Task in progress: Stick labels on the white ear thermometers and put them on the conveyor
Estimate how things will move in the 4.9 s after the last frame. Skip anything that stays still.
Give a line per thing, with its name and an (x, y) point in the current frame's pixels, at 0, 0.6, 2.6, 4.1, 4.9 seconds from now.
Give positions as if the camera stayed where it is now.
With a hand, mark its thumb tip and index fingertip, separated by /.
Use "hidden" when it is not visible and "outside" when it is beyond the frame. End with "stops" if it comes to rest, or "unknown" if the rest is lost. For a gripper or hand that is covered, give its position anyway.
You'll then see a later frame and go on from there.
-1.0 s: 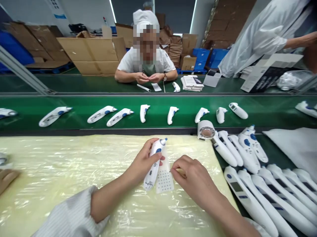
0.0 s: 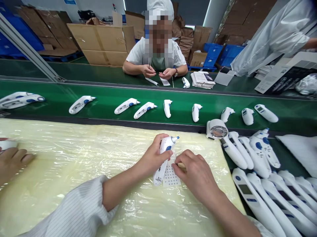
white ear thermometer: (163, 159) (165, 163) (235, 109) stops
white ear thermometer: (81, 104) (81, 104) (120, 107) (164, 153) (183, 156)
small pick tool with tan handle: (182, 168) (190, 154) hidden (182, 170) (195, 160)
left hand: (174, 151)/(170, 139) (176, 162)/(172, 145) (144, 97)/(140, 93) (172, 146)/(170, 137) (177, 157)/(179, 148)
right hand: (176, 163)/(176, 166) (181, 150)/(181, 154) unknown

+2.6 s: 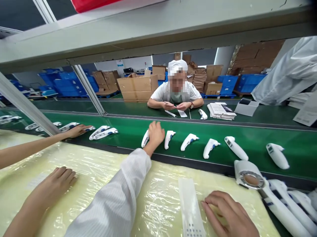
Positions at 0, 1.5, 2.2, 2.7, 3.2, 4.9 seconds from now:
white ear thermometer: (146, 138) (188, 198) (208, 208) (209, 208) (209, 208) (197, 147)
small pick tool with tan handle: hidden (209, 225) (225, 214) (226, 215) (226, 215) hidden
left hand: (165, 128)/(161, 124) (195, 186)/(192, 174) (202, 204)/(203, 192) (204, 203)/(204, 193) (203, 202)/(206, 198) (132, 129)/(129, 125)

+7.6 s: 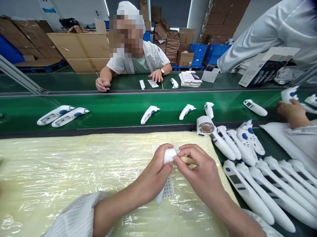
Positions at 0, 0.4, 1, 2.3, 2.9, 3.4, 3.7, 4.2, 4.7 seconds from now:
white ear thermometer: (166, 165) (166, 166) (163, 165) (164, 111) stops
small pick tool with tan handle: (186, 159) (187, 160) (185, 160) (179, 173) (178, 173) (178, 172) (182, 169) (181, 167) (179, 165)
left hand: (171, 159)/(172, 149) (172, 159)/(174, 150) (169, 158)/(173, 154) (169, 190)/(169, 164) (167, 184)/(169, 160) (166, 185)/(168, 159) (167, 189)/(167, 161) (166, 189)/(166, 162) (166, 186)/(166, 160)
right hand: (177, 157)/(177, 159) (177, 157)/(177, 160) (178, 156)/(177, 159) (176, 171)/(174, 177) (175, 171)/(173, 178) (173, 171)/(174, 175) (173, 166)/(176, 171) unknown

